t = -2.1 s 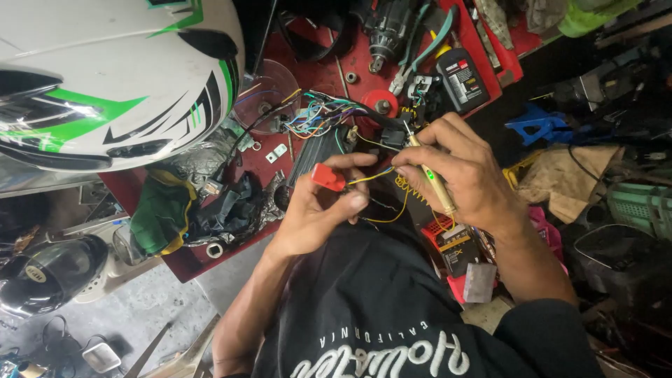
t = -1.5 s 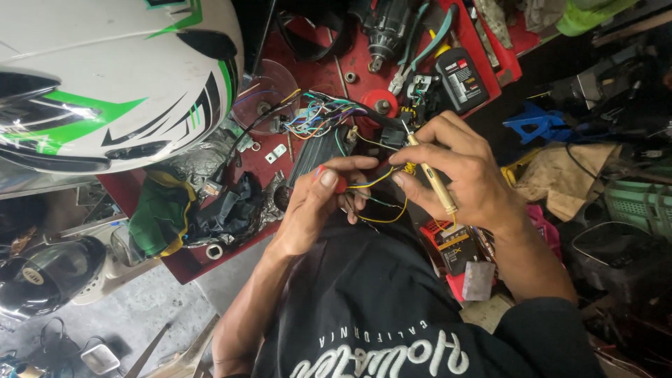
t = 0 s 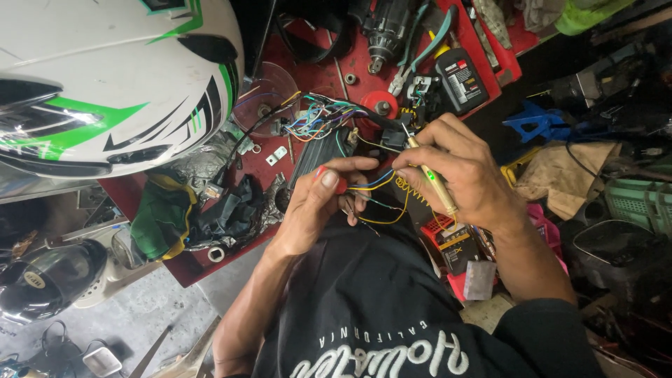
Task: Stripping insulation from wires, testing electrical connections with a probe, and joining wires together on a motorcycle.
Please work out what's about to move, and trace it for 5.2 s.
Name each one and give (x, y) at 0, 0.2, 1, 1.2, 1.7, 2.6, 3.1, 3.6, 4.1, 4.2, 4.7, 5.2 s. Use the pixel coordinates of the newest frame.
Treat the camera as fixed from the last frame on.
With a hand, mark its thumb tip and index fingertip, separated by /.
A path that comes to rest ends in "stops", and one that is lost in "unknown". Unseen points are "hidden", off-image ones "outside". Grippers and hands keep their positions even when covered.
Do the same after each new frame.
brass test probe with yellow coiled cord: (433, 177) (433, 177) (438, 175) (441, 176) (497, 195) (446, 231) (444, 223) (429, 249) (430, 238) (431, 235) (431, 231) (430, 230)
red switch with wire leads: (334, 182) (334, 182) (350, 184) (352, 185) (351, 185) (351, 180) (351, 180) (351, 173) stops
left hand: (334, 173)/(373, 165) (334, 173)/(373, 165) (352, 170)/(398, 174) (352, 167)/(399, 174) (352, 166)/(396, 173) (349, 166)/(395, 160) (348, 165)/(395, 159) (344, 155)/(391, 144) stops
right hand: (395, 168)/(395, 160) (395, 168)/(396, 159) (403, 163)/(396, 156) (403, 165)/(399, 157) (463, 192)/(456, 162) (411, 241)/(391, 234) (407, 234)/(391, 229) (395, 251)/(376, 243) (393, 244)/(379, 236) stops

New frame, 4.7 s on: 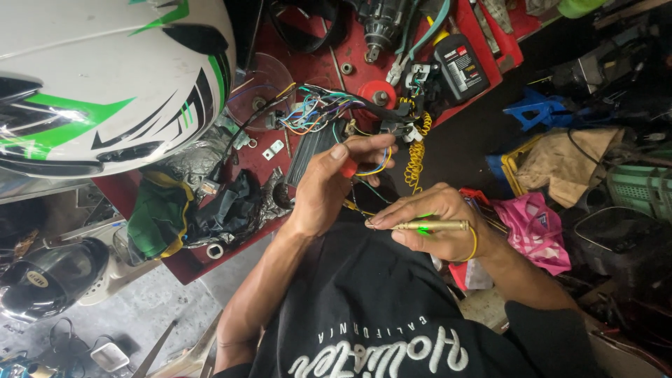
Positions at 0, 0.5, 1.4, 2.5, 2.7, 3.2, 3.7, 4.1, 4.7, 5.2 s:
brass test probe with yellow coiled cord: (430, 225) (430, 223) (427, 220) (448, 61) (409, 60) (396, 59) stops
red switch with wire leads: (348, 167) (347, 167) (345, 165) (263, 186) (263, 189) (282, 187) (285, 195) (188, 226) (404, 194) (397, 164)
left hand: (341, 149)/(388, 135) (340, 148)/(387, 137) (339, 146)/(387, 135) (245, 185)/(296, 150) (244, 188)/(290, 158) (265, 186)/(299, 170) (264, 190)/(293, 184) (158, 239)/(211, 216) (420, 225)/(389, 142) (312, 118)/(317, 113)
right hand: (394, 236)/(380, 229) (392, 237)/(379, 230) (390, 234)/(375, 228) (437, 48)/(421, 31) (428, 41)/(412, 26) (353, 166)/(347, 165) (353, 154)/(349, 158) (366, 165)/(364, 157) (393, 152)/(368, 128) (370, 124)/(353, 105)

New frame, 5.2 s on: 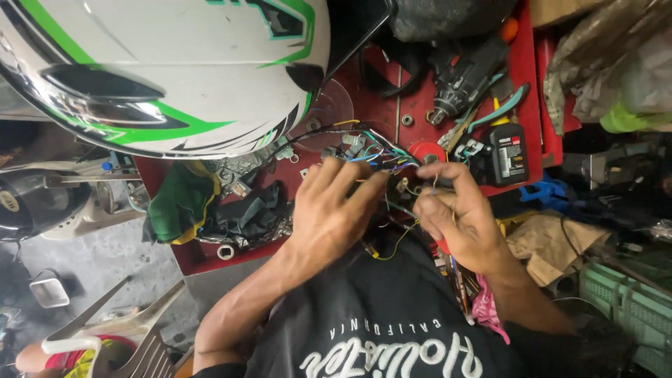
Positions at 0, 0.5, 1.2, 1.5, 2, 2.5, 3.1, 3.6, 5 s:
left hand: (384, 184)/(388, 179) (355, 206)/(365, 206) (364, 201)/(375, 190) (368, 201)/(377, 191) (369, 201)/(375, 198) (363, 228)/(377, 217) (371, 209)/(373, 203) (369, 209)/(370, 204) (366, 206)/(372, 199)
right hand: (429, 200)/(417, 175) (417, 214)/(395, 209) (382, 205)/(379, 195) (383, 207)/(382, 197) (382, 198)/(381, 194) (386, 199)/(385, 214) (380, 199)/(371, 204) (387, 196)/(384, 207) (393, 218)/(390, 197)

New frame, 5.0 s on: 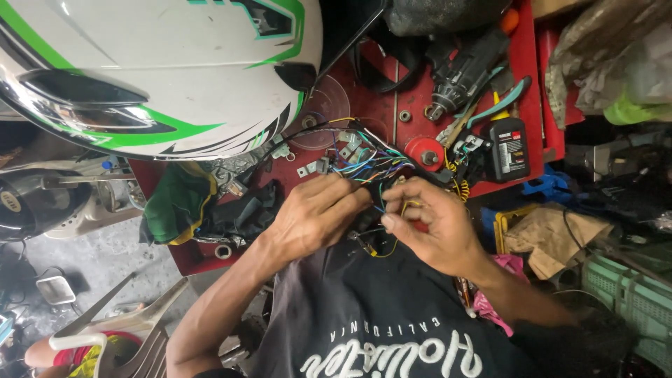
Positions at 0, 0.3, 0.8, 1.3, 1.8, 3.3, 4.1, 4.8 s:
red switch with wire leads: hidden (425, 237) (438, 222) (445, 214) hidden hidden hidden hidden
multicolored wiring harness: (374, 158) (373, 160) (377, 167) (374, 172) (376, 174) (378, 173) (380, 168) (376, 166)
left hand: (361, 206)/(368, 199) (366, 204)/(370, 198) (370, 208)/(371, 200) (362, 223)/(363, 217) (370, 203)/(373, 195) (372, 198)/(374, 187) (372, 197)/(371, 168) (370, 189)/(373, 188)
right hand: (390, 217)/(387, 195) (424, 211)/(411, 191) (443, 183)/(430, 169) (437, 180)/(429, 174) (418, 186)/(404, 181) (409, 165)/(403, 162) (408, 170)/(399, 162) (406, 179)/(383, 175)

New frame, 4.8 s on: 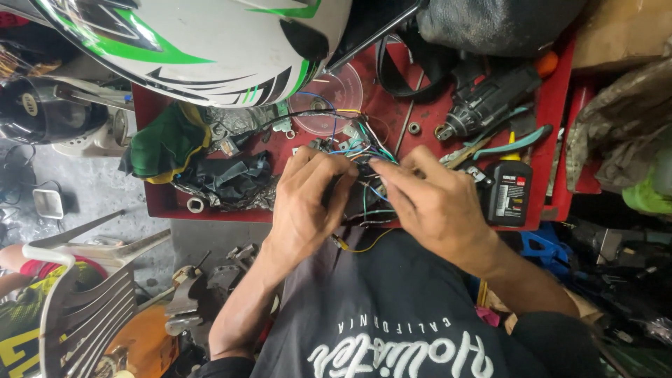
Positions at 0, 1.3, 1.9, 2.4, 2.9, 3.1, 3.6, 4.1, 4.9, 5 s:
red switch with wire leads: hidden hidden (408, 198) (405, 205) (402, 212) (403, 207) (408, 202) (407, 209) (414, 209) (414, 208)
multicolored wiring harness: (365, 152) (432, 166) (360, 155) (363, 156) (360, 158) (361, 157) stops
left hand: (351, 174)/(355, 174) (440, 197)/(439, 190) (351, 184)/(355, 181) (353, 190)/(356, 189) (357, 189)/(355, 188) (358, 187)/(357, 185) (360, 193)/(363, 189) (359, 198)/(356, 195) stops
right hand: (392, 175)/(370, 165) (456, 210)/(453, 201) (374, 183)/(378, 181) (370, 193)/(371, 184) (368, 191)/(362, 187) (369, 191)/(366, 187) (372, 189)/(369, 185) (373, 193)/(370, 187) (377, 193)/(372, 184) (378, 193)/(371, 185)

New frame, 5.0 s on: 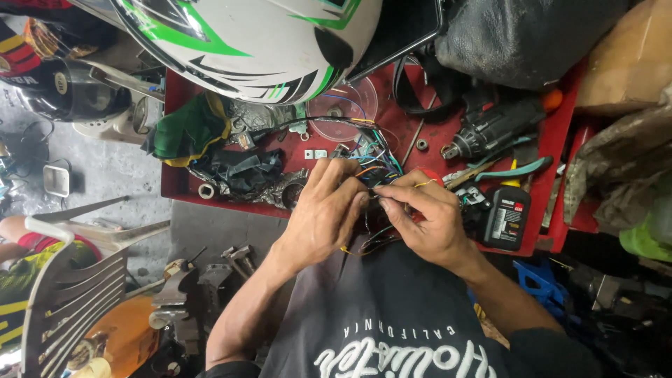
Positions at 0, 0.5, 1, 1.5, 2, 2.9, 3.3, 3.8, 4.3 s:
left hand: (365, 195)/(363, 199) (369, 194)/(368, 192) (364, 203)/(364, 201) (364, 195)/(372, 195) (371, 192)/(375, 188) (371, 193)/(375, 190) (376, 193)/(379, 191) (374, 190)/(376, 190) (368, 201)/(372, 198)
right hand: (384, 197)/(378, 190) (387, 192)/(379, 187) (395, 183)/(388, 180) (385, 189)/(380, 183) (388, 188)/(378, 183) (389, 187)/(382, 180) (388, 190)/(382, 186) (384, 194)/(381, 189) (385, 194)/(381, 191)

